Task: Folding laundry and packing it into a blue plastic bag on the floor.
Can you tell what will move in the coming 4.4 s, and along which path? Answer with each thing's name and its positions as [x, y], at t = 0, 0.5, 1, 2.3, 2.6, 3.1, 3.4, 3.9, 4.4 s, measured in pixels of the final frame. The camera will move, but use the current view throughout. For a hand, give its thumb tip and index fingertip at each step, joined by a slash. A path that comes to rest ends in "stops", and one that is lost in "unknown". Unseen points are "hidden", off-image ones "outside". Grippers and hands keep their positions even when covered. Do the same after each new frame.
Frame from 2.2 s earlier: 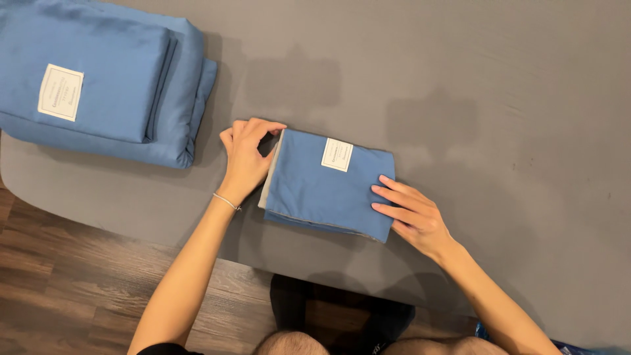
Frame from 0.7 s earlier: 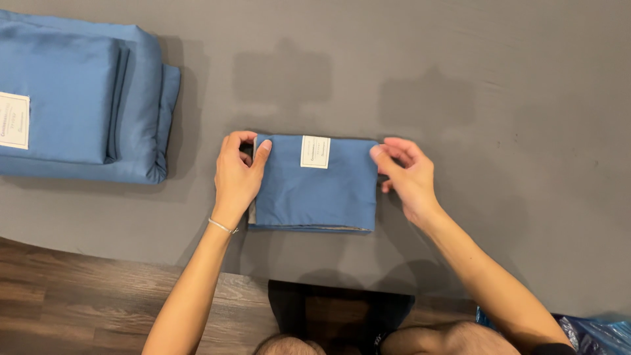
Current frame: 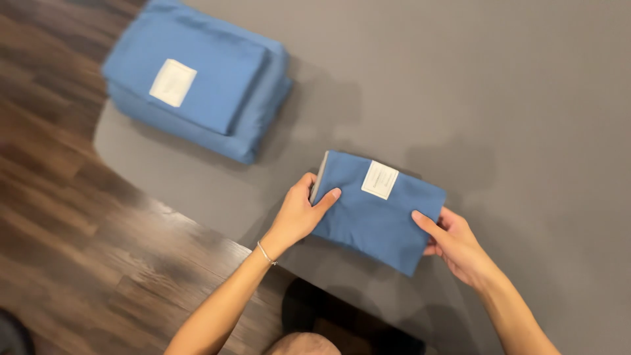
small folded blue pillowcase with grey edge: [375, 211] [171, 44] [187, 58] outside outside outside stops
stack of folded blue bed linen: [195, 81] [195, 81] [214, 119] outside outside outside stops
left hand: [337, 190]/[323, 189] [112, 9]/[106, 4] [147, 33]/[149, 51] outside/[562, 319] [562, 325]/[514, 276] [607, 350]/[624, 312] outside outside outside
right hand: [413, 215]/[406, 211] [227, 59]/[247, 55] [217, 67]/[249, 96] outside outside outside outside outside outside

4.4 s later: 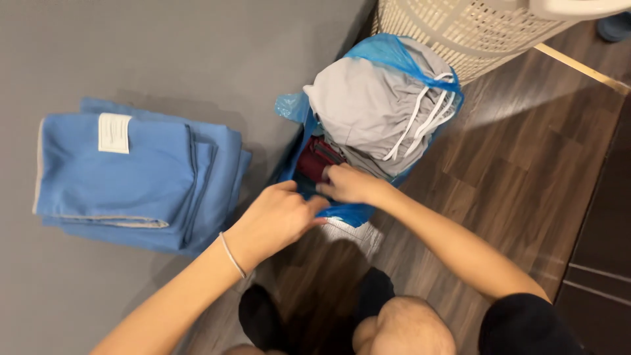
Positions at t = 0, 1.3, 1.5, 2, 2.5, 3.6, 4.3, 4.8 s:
small folded blue pillowcase with grey edge: [116, 170] [116, 170] [116, 170] [116, 170] [116, 170] [129, 142] [108, 66] [416, 61]
stack of folded blue bed linen: [158, 182] [158, 182] [158, 182] [158, 182] [158, 182] [170, 159] [156, 86] [463, 86]
blue plastic bag of laundry: [365, 133] [358, 154] [357, 149] [364, 135] [339, 131] [280, 141] stops
left hand: [327, 229]/[320, 218] [313, 230]/[316, 210] [310, 223]/[317, 205] [315, 201]/[315, 186] [297, 204]/[301, 179] [163, 154]/[103, 95] [190, 147]/outside [475, 151]/outside
right hand: [320, 187]/[327, 182] [331, 153]/[353, 96] [330, 151]/[351, 96] [340, 126]/[364, 68] [239, 110]/[265, 97] [212, 144]/[204, 145] [255, 70]/[254, 58] [450, 73]/[447, 21]

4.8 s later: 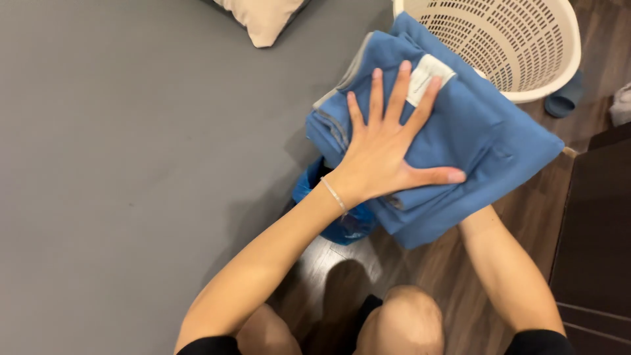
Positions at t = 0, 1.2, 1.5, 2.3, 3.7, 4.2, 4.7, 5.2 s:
small folded blue pillowcase with grey edge: [409, 123] [396, 160] [401, 151] [391, 156] [370, 194] [339, 173] [346, 184] [360, 183]
stack of folded blue bed linen: [444, 138] [418, 169] [415, 173] [417, 159] [409, 187] [396, 166] [385, 166] [385, 172]
blue plastic bag of laundry: [337, 207] [333, 207] [331, 199] [328, 204] [345, 155] [342, 170] [342, 170] [346, 164]
left hand: [459, 180]/[438, 76] [329, 216]/[328, 206] [338, 229]/[324, 220] [319, 209]/[318, 200] [345, 225]/[360, 214] [343, 225]/[355, 180] [352, 213]/[366, 175] [355, 208]/[361, 173]
right hand: [431, 126]/[422, 89] [435, 148]/[416, 136] [441, 125]/[411, 117] [445, 123]/[409, 123] [416, 130]/[392, 131] [464, 95]/[395, 123] [397, 157]/[425, 95] [401, 171]/[402, 121]

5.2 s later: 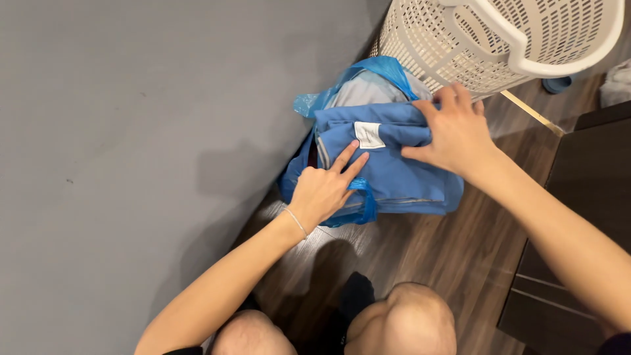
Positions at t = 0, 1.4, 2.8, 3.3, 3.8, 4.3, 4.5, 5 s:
small folded blue pillowcase with grey edge: [383, 166] [379, 189] [382, 170] [377, 185] [377, 188] [386, 194] [396, 190] [394, 185]
stack of folded blue bed linen: [396, 156] [408, 184] [411, 160] [413, 169] [410, 170] [408, 177] [413, 179] [420, 166]
blue plastic bag of laundry: [355, 143] [378, 140] [378, 129] stops
left hand: [353, 191]/[365, 155] [334, 194]/[338, 190] [355, 224]/[343, 210] [349, 233]/[351, 232] [371, 201]/[363, 207] [379, 216]/[371, 210] [398, 215]/[387, 196] [431, 220]/[417, 183]
right hand: [407, 157]/[416, 102] [370, 174]/[380, 136] [354, 154]/[363, 129] [354, 154]/[356, 137] [358, 155]/[357, 143] [356, 162]/[352, 155] [351, 156]/[350, 151] [350, 139]/[359, 129]

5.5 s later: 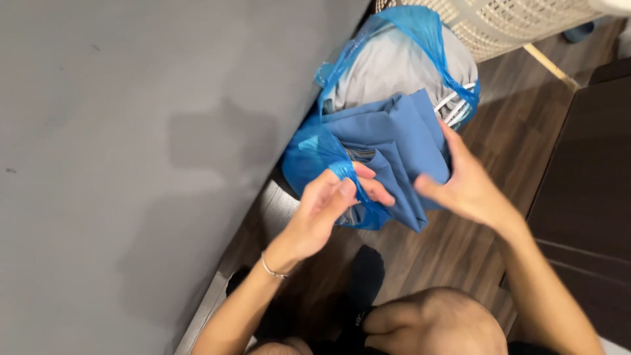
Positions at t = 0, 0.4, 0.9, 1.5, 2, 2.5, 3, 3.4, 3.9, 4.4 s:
small folded blue pillowcase with grey edge: [375, 168] [361, 181] [354, 185] [384, 170] [376, 159] [368, 163] [369, 172] hidden hidden hidden
stack of folded blue bed linen: [392, 153] [387, 157] [375, 162] [392, 156] [386, 150] [381, 148] [377, 150] [368, 178] [383, 181] [389, 191]
blue plastic bag of laundry: [380, 118] [399, 125] [385, 127] [394, 125] [390, 125] [389, 123] [392, 124] [403, 137] [384, 135] [385, 149]
left hand: [351, 186]/[370, 176] [349, 199]/[348, 205] [317, 218]/[304, 203] [394, 217]/[378, 182] [377, 191]/[371, 181] [364, 209]/[365, 193] [360, 189]/[364, 203] [385, 223]/[387, 211] [413, 242]/[413, 221] [440, 281]/[438, 240]
right hand: [417, 173]/[438, 121] [394, 179]/[426, 121] [391, 182]/[430, 122] [403, 171]/[435, 113] [389, 180]/[413, 122] [389, 176]/[390, 164] [376, 183]/[428, 109] [378, 210]/[379, 163] [390, 153]/[378, 153] [383, 176]/[378, 200]

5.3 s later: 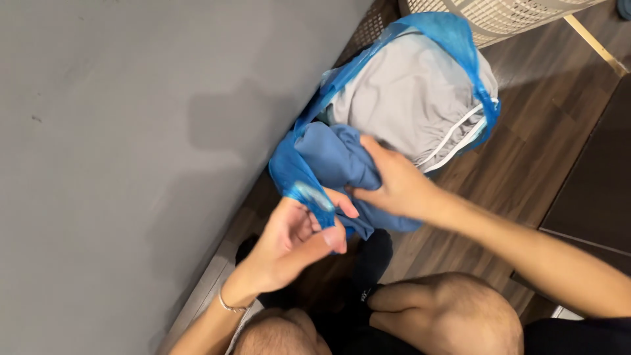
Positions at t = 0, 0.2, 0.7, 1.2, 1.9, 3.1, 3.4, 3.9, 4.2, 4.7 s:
stack of folded blue bed linen: [345, 170] [349, 175] [332, 191] [312, 171] [310, 183] [295, 164] [279, 168] [283, 164] stops
blue plastic bag of laundry: [385, 126] [394, 125] [381, 130] [392, 129] [373, 143] [427, 203] [422, 205] [416, 202] [388, 208] [361, 214]
left hand: [336, 235]/[334, 211] [330, 243]/[323, 216] [360, 266]/[361, 217] [326, 236]/[333, 195] [326, 211]/[319, 203] [317, 148]/[303, 149] [316, 170]/[312, 155] [365, 193]/[352, 176] [368, 225]/[344, 183] [371, 250]/[354, 217]
right hand: [349, 199]/[344, 140] [365, 198]/[361, 143] [341, 188]/[335, 152] [339, 194]/[338, 135] [437, 131]/[477, 98] [580, 201]/[557, 225] [510, 229]/[537, 187] [356, 215]/[402, 158] [345, 222]/[385, 170] [352, 236]/[378, 187]

